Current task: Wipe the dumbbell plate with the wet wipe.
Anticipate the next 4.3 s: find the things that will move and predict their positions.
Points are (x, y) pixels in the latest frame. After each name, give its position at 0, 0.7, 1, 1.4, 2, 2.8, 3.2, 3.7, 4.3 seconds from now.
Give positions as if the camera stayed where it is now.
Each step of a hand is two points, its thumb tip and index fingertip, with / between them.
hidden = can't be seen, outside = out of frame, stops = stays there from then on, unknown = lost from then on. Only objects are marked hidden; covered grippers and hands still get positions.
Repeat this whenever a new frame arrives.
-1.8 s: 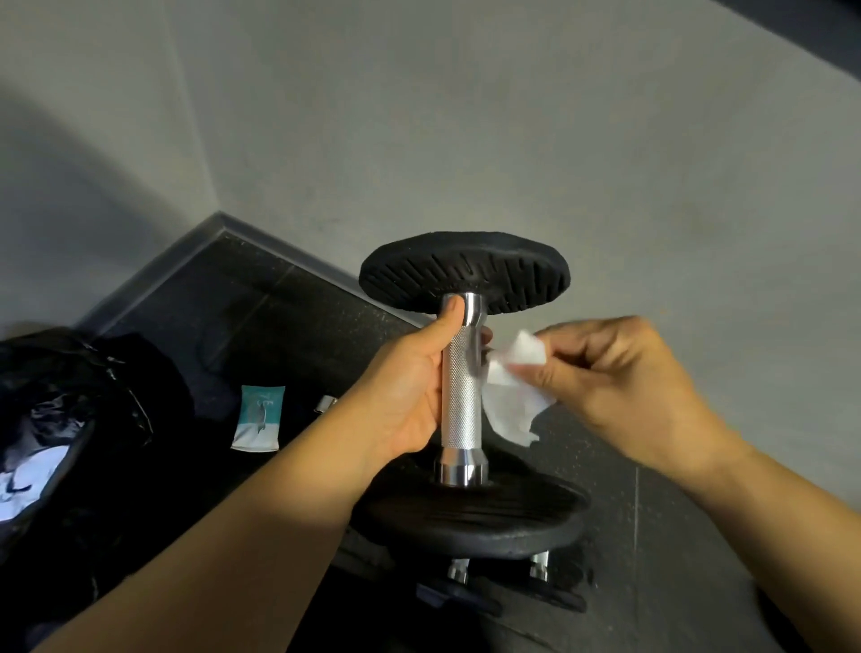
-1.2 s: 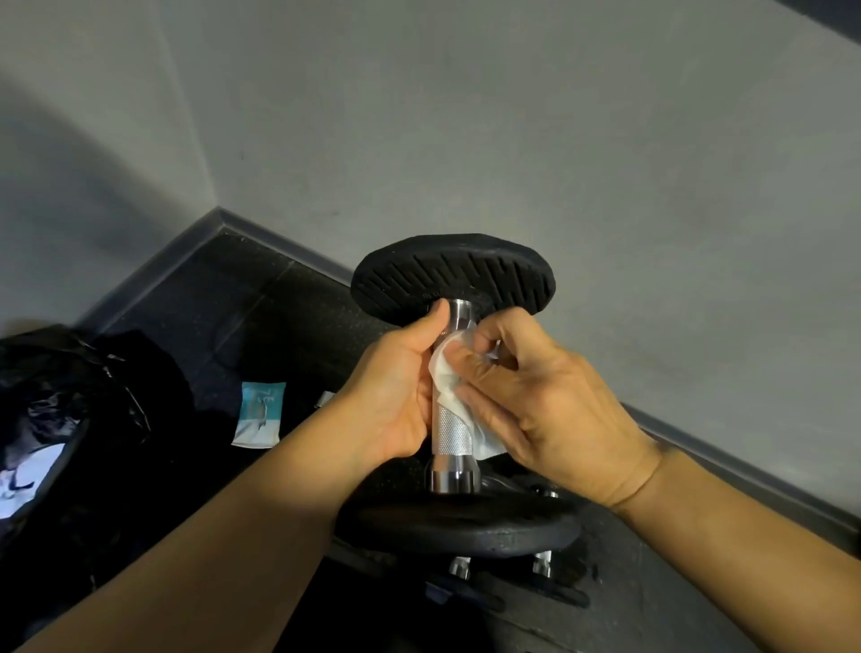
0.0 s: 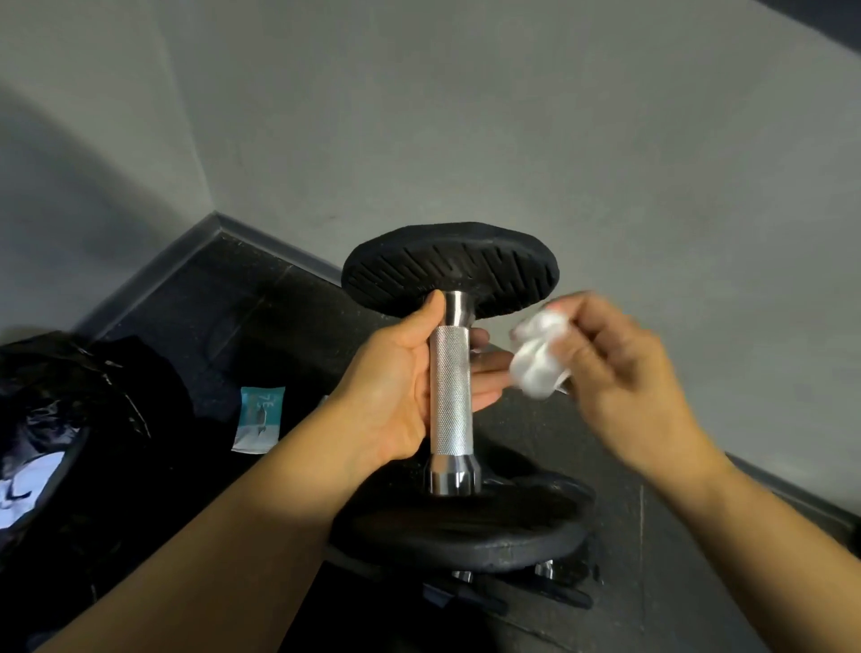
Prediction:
black-plated dumbbell with chrome handle: (452, 390) (461, 397) (439, 405) (433, 402) (436, 407) (465, 401) (442, 391) (441, 394) (435, 389)
white wet wipe: (538, 355) (506, 302) (476, 374) (432, 477) (438, 467) (515, 326) (460, 350) (455, 372) (471, 380)
left hand: (443, 294)/(492, 340) (447, 314)/(497, 352) (421, 316)/(476, 350) (414, 314)/(470, 363) (419, 315)/(471, 363) (457, 331)/(495, 361) (423, 319)/(471, 343) (419, 317)/(475, 343) (437, 304)/(473, 346)
right hand: (542, 329)/(522, 334) (505, 273)/(530, 243) (473, 348)/(479, 335) (443, 467)/(416, 458) (443, 457)/(420, 441) (528, 298)/(539, 257) (469, 335)/(462, 326) (453, 356)/(442, 352) (478, 355)/(468, 354)

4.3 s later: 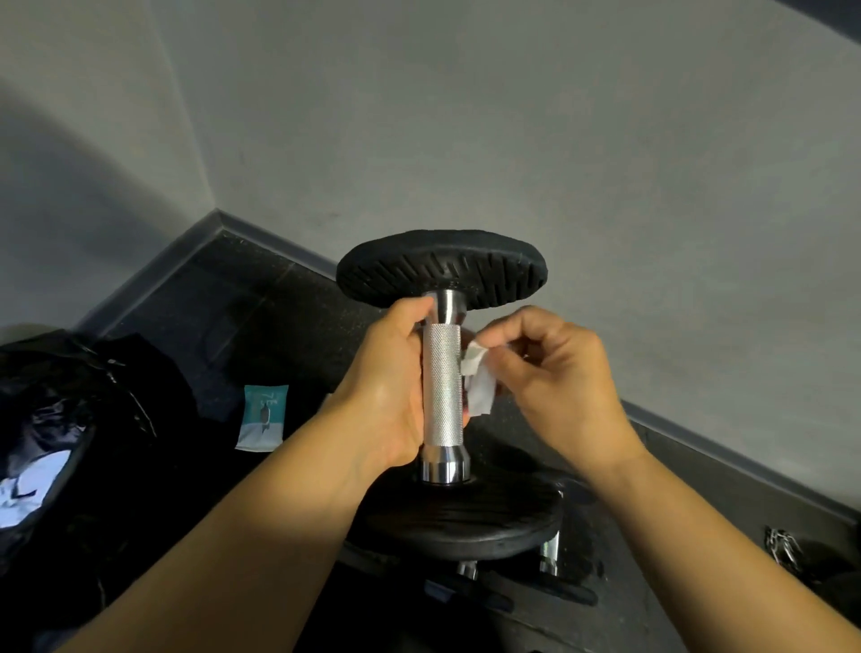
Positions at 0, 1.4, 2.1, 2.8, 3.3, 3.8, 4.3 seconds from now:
black-plated dumbbell with chrome handle: (443, 386) (392, 367) (388, 372) (391, 363) (361, 351) (371, 347) (393, 368)
white wet wipe: (479, 377) (484, 392) (453, 448) (460, 390) (450, 407) (459, 398) (441, 391)
left hand: (444, 301)/(481, 343) (419, 294)/(406, 312) (429, 299)/(402, 325) (424, 302)/(390, 318) (364, 274)/(353, 284) (386, 263)/(381, 287) (428, 270)/(398, 311)
right hand: (486, 352)/(475, 351) (481, 376)/(501, 392) (430, 436)/(447, 437) (438, 369)/(460, 404) (441, 374)/(477, 420) (464, 392)/(462, 406) (431, 376)/(436, 380)

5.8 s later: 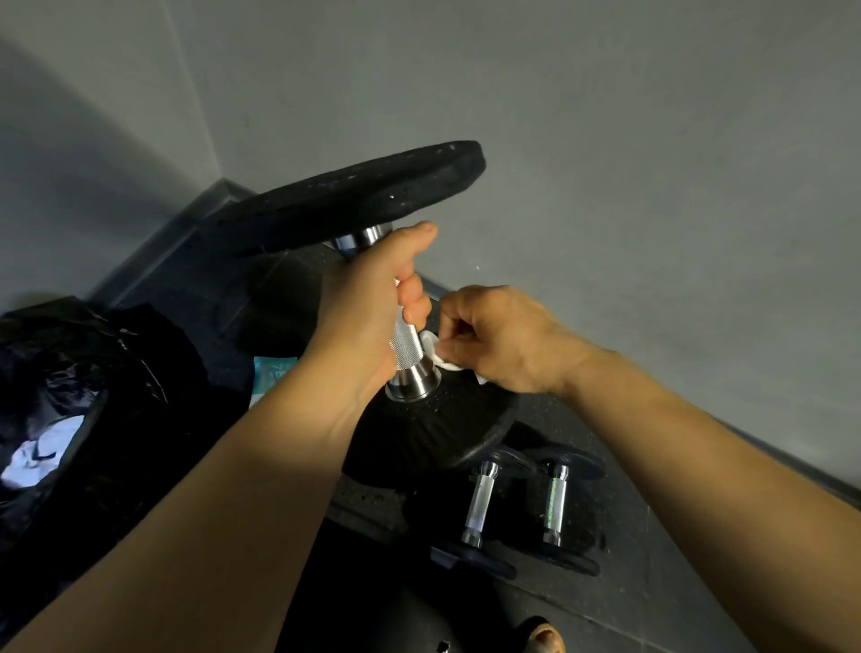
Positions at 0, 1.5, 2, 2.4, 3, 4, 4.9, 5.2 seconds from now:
black-plated dumbbell with chrome handle: (394, 319) (350, 303) (372, 302) (361, 312) (332, 310) (352, 312) (339, 307) (341, 310)
white wet wipe: (441, 353) (507, 300) (477, 296) (497, 275) (470, 297) (499, 310) (459, 338) (457, 361)
left hand: (431, 228)/(384, 276) (336, 200)/(327, 268) (381, 210)/(341, 261) (365, 242)/(342, 277) (305, 236)/(312, 289) (326, 250)/(324, 289) (323, 255)/(326, 282) (327, 257)/(333, 282)
right hand: (431, 344)/(450, 347) (509, 265)/(519, 303) (460, 303)/(455, 308) (490, 263)/(508, 283) (476, 252)/(498, 298) (508, 281)/(504, 316) (452, 356)/(448, 362) (456, 350)/(449, 347)

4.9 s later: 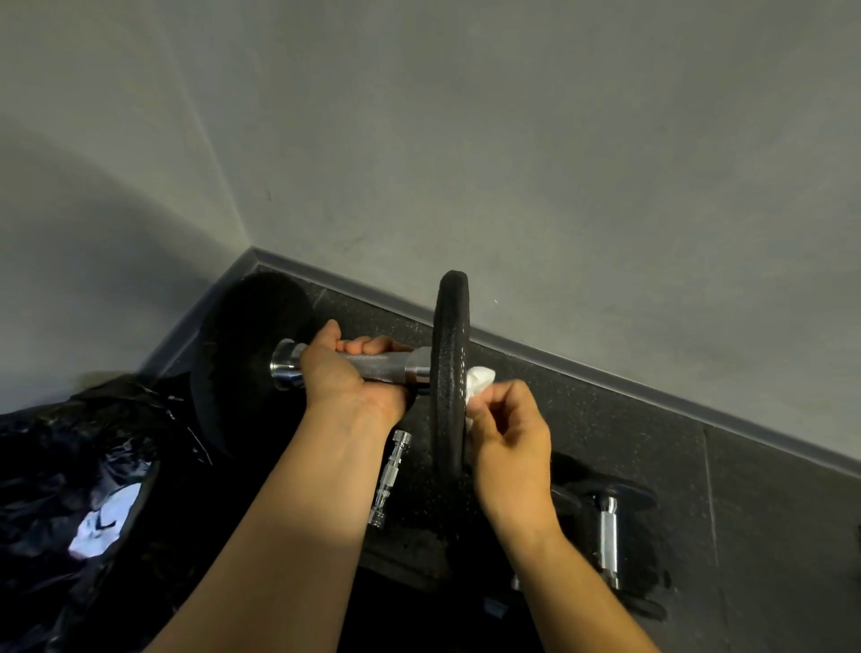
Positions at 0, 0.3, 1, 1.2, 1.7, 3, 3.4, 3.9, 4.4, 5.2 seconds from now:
black-plated dumbbell with chrome handle: (361, 366) (362, 369) (369, 367) (368, 368) (357, 369) (356, 366) (367, 366) (383, 374) (386, 367) (382, 360)
white wet wipe: (478, 384) (478, 406) (487, 294) (484, 392) (465, 438) (450, 475) (478, 350) (505, 295) (497, 360) (482, 482)
left hand: (342, 318)/(346, 345) (346, 320)/(352, 345) (360, 321)/(362, 346) (354, 321)/(358, 347) (344, 321)/(350, 346) (341, 318)/(344, 346) (363, 319)/(359, 347) (382, 325)/(378, 353) (384, 316)/(376, 348) (391, 307)/(373, 342)
right hand: (473, 402)/(470, 408) (476, 396)/(469, 394) (484, 317)/(477, 312) (481, 391)/(471, 392) (461, 402)/(448, 412) (460, 440)/(451, 451) (482, 313)/(472, 317) (496, 290)/(487, 292) (480, 374)/(470, 388) (473, 472)/(468, 485)

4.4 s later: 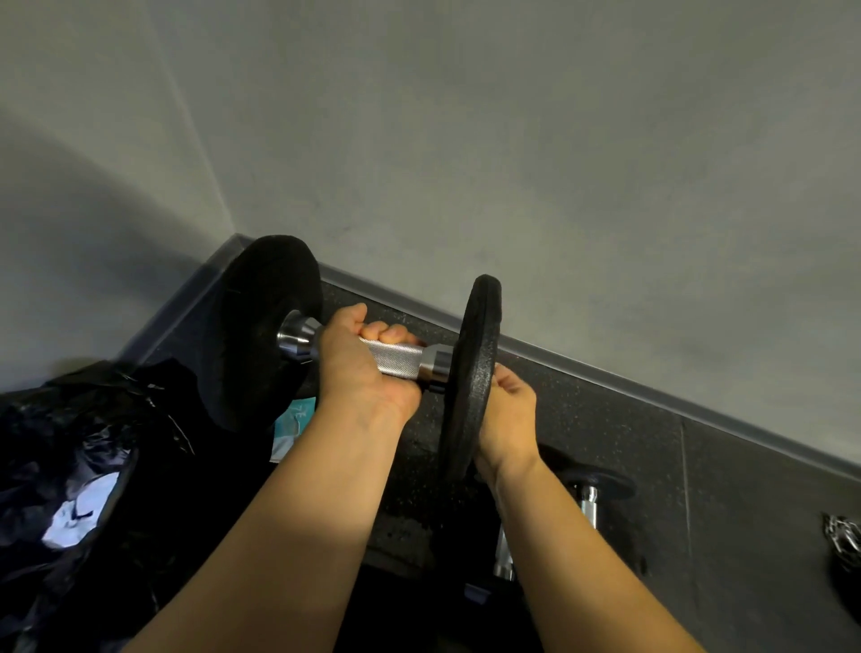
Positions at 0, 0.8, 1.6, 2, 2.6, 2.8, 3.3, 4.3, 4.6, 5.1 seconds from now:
black-plated dumbbell with chrome handle: (373, 354) (368, 347) (447, 409) (453, 404) (458, 409) (459, 408) (466, 407) (479, 411) (476, 409) (465, 410)
white wet wipe: (484, 348) (466, 468) (445, 311) (489, 310) (507, 296) (506, 282) (503, 305) (513, 317) (513, 306) (503, 297)
left hand: (371, 303)/(363, 335) (378, 294)/(360, 329) (467, 365)/(474, 369) (507, 371)/(485, 380) (502, 375)/(495, 373) (504, 378)/(476, 378) (512, 371)/(475, 373) (509, 388)/(500, 387) (503, 371)/(501, 381) (495, 375)/(489, 384)
right hand: (467, 363)/(456, 376) (458, 459)/(453, 470) (477, 297)/(480, 291) (487, 309)/(482, 307) (485, 301)/(480, 300) (489, 289)/(486, 278) (488, 311)/(481, 305) (494, 332)/(506, 316) (507, 308)/(517, 289) (486, 304)/(499, 276)

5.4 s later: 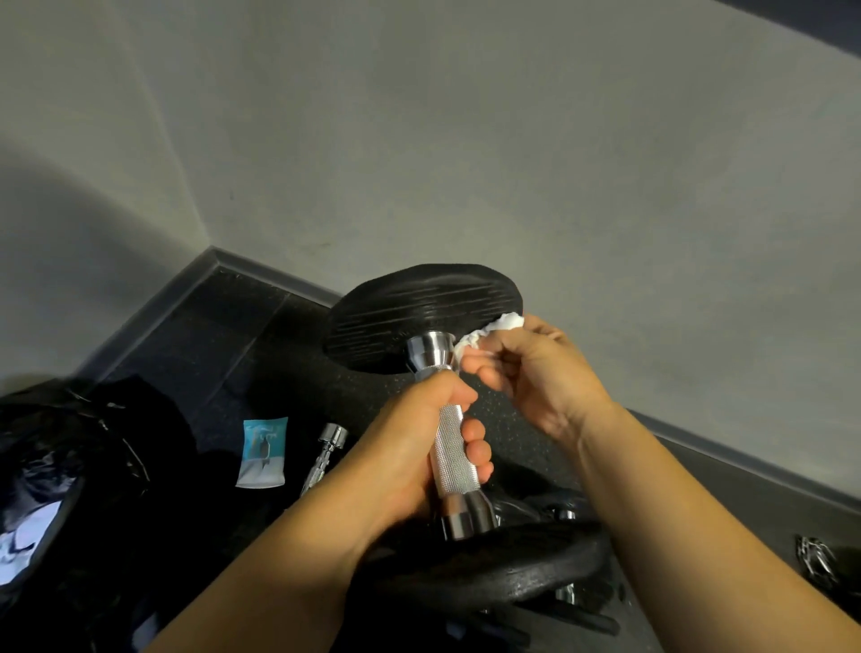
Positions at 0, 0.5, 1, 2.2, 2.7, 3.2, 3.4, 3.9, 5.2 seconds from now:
black-plated dumbbell with chrome handle: (448, 436) (446, 439) (447, 437) (477, 503) (443, 481) (443, 479) (459, 481) (462, 471) (402, 465)
white wet wipe: (488, 333) (477, 350) (478, 335) (578, 335) (446, 301) (470, 284) (549, 313) (575, 328) (449, 345)
left hand: (477, 397)/(468, 412) (480, 397)/(473, 400) (473, 386)/(470, 404) (523, 445)/(506, 466) (469, 441)/(473, 449) (472, 433)/(472, 442) (503, 442)/(485, 451) (505, 394)/(498, 408) (527, 490)/(483, 462)
right hand: (472, 346)/(481, 330) (474, 340)/(479, 329) (473, 329)/(477, 315) (599, 329)/(570, 347) (467, 298)/(463, 312) (486, 289)/(476, 316) (566, 305)/(548, 338) (584, 327)/(571, 346) (442, 326)/(450, 346)

